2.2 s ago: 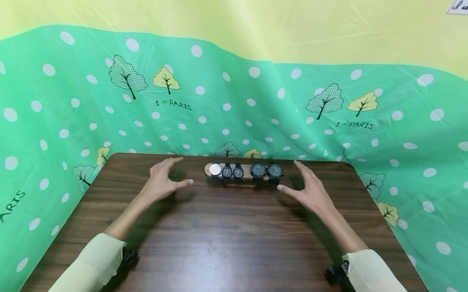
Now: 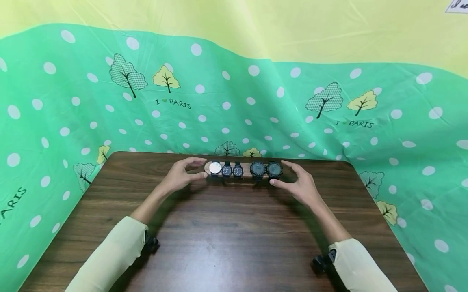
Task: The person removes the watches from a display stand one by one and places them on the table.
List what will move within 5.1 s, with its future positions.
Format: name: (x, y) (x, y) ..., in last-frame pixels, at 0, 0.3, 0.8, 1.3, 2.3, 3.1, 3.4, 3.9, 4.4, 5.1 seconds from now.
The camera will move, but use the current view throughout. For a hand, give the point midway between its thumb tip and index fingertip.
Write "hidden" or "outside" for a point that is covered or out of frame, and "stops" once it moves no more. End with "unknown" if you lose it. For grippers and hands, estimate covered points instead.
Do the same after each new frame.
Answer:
chunky black digital watch: (274, 169) (274, 169) (275, 169) (275, 169) (278, 169) (283, 171) (285, 172) (286, 173) (288, 176) (285, 183)
right hand: (285, 170) (284, 170) (282, 170) (282, 170) (286, 170) (291, 171) (293, 172) (294, 175) (297, 179) (294, 187)

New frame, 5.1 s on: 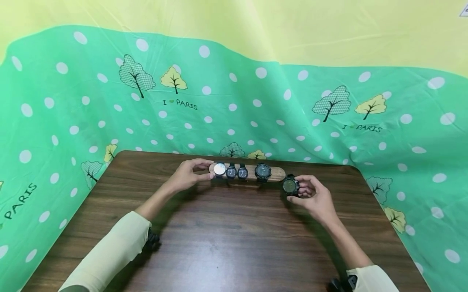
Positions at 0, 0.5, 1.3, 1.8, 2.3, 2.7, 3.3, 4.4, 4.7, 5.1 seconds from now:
chunky black digital watch: (290, 186) (284, 191) (268, 199) (259, 201) (253, 203) (250, 205) (248, 206) (251, 205) stops
right hand: (299, 190) (294, 196) (278, 203) (268, 206) (264, 206) (261, 208) (259, 210) (263, 201) (266, 198) (272, 191)

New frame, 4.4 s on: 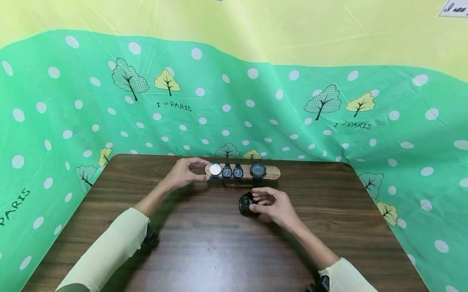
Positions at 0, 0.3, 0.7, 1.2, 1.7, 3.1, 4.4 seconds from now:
right hand: (259, 200) (261, 196) (267, 189) (272, 182) (273, 176) (266, 171) (265, 171)

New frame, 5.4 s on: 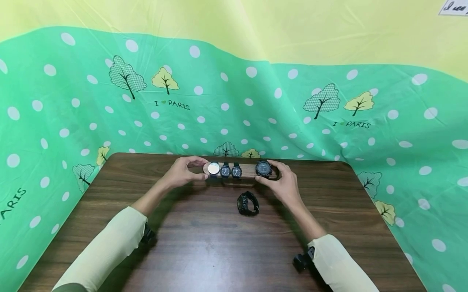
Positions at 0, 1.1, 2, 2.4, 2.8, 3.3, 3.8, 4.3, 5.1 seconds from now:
chunky black digital watch: (263, 169) (273, 170) (277, 170) (283, 171) (287, 174) (289, 177) (288, 181) (286, 185) (281, 188)
right hand: (270, 170) (280, 171) (283, 171) (290, 172) (294, 174) (296, 177) (296, 181) (294, 185) (289, 190)

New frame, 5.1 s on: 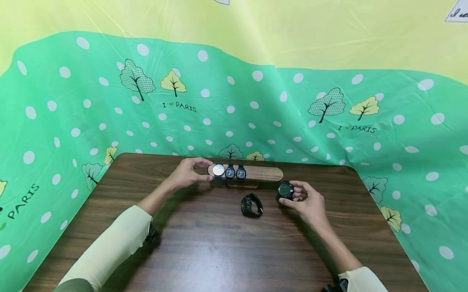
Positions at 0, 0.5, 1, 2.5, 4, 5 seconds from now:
chunky black digital watch: (285, 191) (282, 194) (279, 196) (275, 199) stops
right hand: (293, 192) (290, 196) (286, 199) (284, 199) (289, 178) (287, 174)

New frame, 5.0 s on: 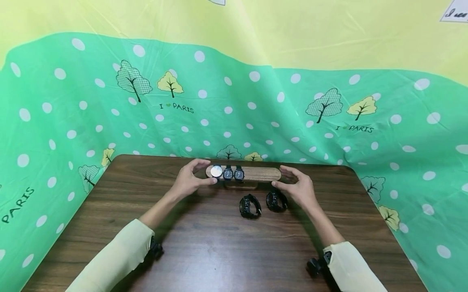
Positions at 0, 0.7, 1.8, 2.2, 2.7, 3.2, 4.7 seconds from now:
analog watch with reflective round face: (216, 171) (216, 171) (216, 171) (216, 171) (216, 171) (216, 170) (205, 169)

